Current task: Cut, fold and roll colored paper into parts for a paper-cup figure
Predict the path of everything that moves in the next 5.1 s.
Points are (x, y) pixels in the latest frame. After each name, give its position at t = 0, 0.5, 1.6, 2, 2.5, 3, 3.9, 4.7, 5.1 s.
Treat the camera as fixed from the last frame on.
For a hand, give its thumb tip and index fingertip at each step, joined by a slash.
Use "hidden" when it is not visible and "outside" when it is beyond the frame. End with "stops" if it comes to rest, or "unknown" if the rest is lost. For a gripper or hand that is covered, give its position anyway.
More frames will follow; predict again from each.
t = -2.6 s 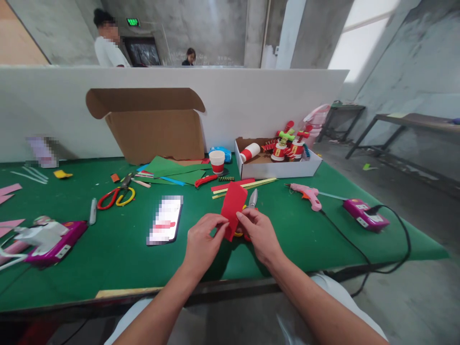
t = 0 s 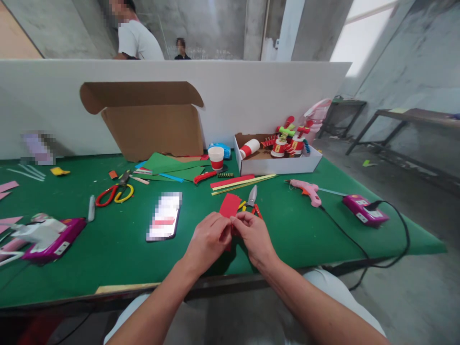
red paper rectangle: (229, 211) (227, 215) (219, 219) (218, 222) (220, 222) (221, 222) (208, 215) (228, 219) (233, 231)
left hand: (228, 224)/(231, 231) (224, 218)/(226, 217) (228, 216)/(227, 214) (232, 219)/(231, 220) (233, 218)/(232, 217) (233, 217)/(232, 213) (220, 210)/(219, 208) (236, 217)/(239, 220) (226, 218)/(220, 229)
right hand: (228, 216)/(232, 220) (230, 213)/(233, 216) (232, 218)/(228, 220) (232, 221)/(231, 226) (235, 217)/(233, 222) (232, 215)/(233, 218) (259, 194)/(261, 198) (235, 219)/(234, 215) (239, 220)/(243, 234)

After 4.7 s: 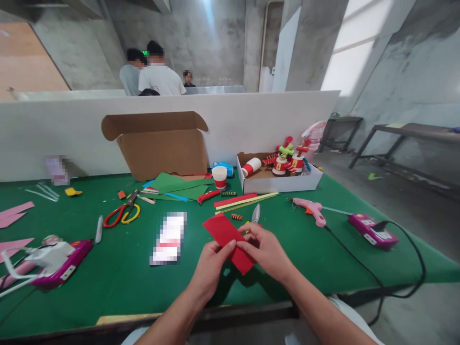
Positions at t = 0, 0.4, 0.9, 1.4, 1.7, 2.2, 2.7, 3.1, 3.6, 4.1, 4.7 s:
red paper rectangle: (230, 241) (236, 255) (236, 254) (203, 226) (218, 238) (233, 247) stops
large red and yellow scissors: (254, 222) (254, 222) (254, 222) (254, 222) (255, 228) (266, 224) stops
red and white paper cup: (220, 176) (220, 176) (220, 176) (220, 176) (220, 176) (220, 176) (222, 173) (222, 154) (221, 175) stops
left hand: (238, 240)/(241, 243) (228, 241)/(222, 252) (224, 241)/(218, 255) (194, 227)/(190, 226) (209, 236)/(205, 233) (221, 242)/(225, 231) (228, 259)/(234, 257) (228, 264)/(234, 260) (229, 262)/(235, 259) stops
right hand: (237, 242)/(236, 237) (241, 243)/(245, 258) (242, 242)/(243, 253) (237, 268)/(235, 248) (248, 259)/(250, 255) (241, 198)/(238, 195) (221, 173)/(222, 172) (227, 155)/(222, 150) (226, 174)/(224, 164) (256, 180)/(256, 178) (257, 186)/(253, 183)

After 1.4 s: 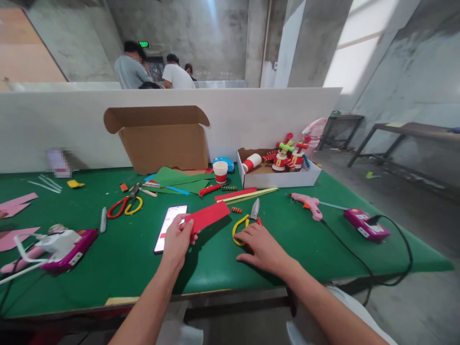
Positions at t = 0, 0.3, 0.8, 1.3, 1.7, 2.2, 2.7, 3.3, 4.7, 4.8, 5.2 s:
red paper rectangle: (206, 218) (220, 229) (234, 238) (233, 237) (233, 236) stops
large red and yellow scissors: (252, 219) (255, 220) (267, 218) stops
red and white paper cup: (221, 172) (221, 172) (221, 172) (223, 168) (223, 149) (223, 171) stops
left hand: (197, 218)/(193, 217) (211, 227)/(207, 225) (222, 233)/(226, 222) (229, 249)/(235, 247) (229, 253)/(235, 250) (229, 252)/(235, 249) (229, 250)/(236, 248) (230, 250)/(235, 249) (232, 246)/(238, 246) stops
right hand: (237, 257)/(235, 239) (248, 249)/(250, 246) (241, 191)/(239, 189) (223, 168)/(223, 167) (228, 151)/(223, 146) (227, 169)/(225, 159) (257, 175)/(256, 174) (258, 181)/(253, 178) (273, 166)/(271, 165) (270, 170)/(269, 166) (255, 182)/(249, 180)

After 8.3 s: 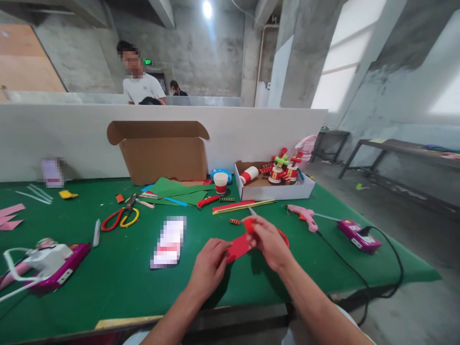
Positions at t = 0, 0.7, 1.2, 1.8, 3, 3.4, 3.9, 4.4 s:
red paper rectangle: (239, 248) (251, 240) (251, 240) (237, 249) (239, 253) stops
red bottle cap: (249, 224) (226, 249) (231, 245) (263, 221) (242, 240) (228, 254) stops
left hand: (229, 251)/(235, 248) (225, 244)/(225, 255) (228, 243)/(230, 261) (237, 241)/(237, 245) (226, 241)/(233, 234) (210, 234)/(213, 232) (202, 241)/(210, 239) (208, 239)/(209, 245)
right hand: (248, 225)/(244, 222) (224, 254)/(224, 239) (232, 248)/(230, 235) (264, 214)/(260, 218) (238, 243)/(241, 236) (227, 264)/(227, 243) (258, 246)/(249, 240) (228, 261)/(223, 252)

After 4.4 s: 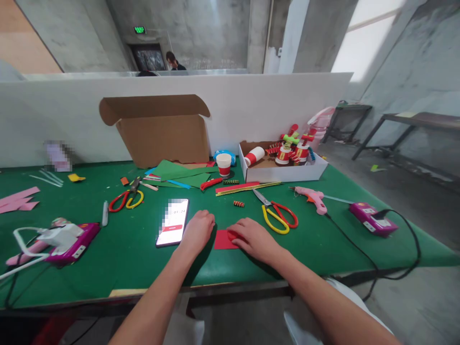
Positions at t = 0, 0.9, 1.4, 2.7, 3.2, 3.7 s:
left hand: (212, 220)/(214, 225) (208, 219)/(211, 225) (241, 296)/(237, 304) (231, 240)/(236, 245) (237, 239)/(244, 241) (238, 241)/(240, 246)
right hand: (232, 242)/(227, 233) (238, 240)/(231, 236) (237, 240)/(230, 235) (273, 172)/(273, 162) unknown

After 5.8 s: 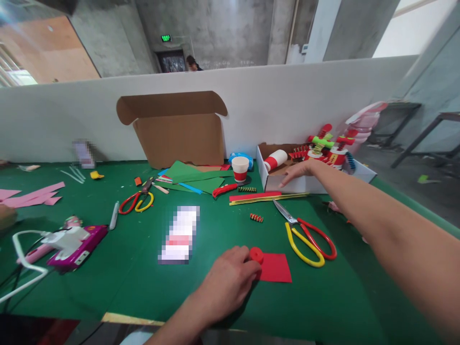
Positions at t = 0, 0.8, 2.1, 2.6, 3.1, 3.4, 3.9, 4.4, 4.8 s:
red bottle cap: (256, 256) (255, 255) (277, 243) (277, 243) (277, 243) (277, 243) (285, 235) (295, 225) (284, 227)
white pen: hidden (304, 168) (306, 173) (295, 174) (281, 176) (236, 224) (209, 242) (249, 265) (232, 247)
left hand: (256, 271)/(255, 280) (256, 269)/(256, 278) (298, 172)/(295, 176) unknown

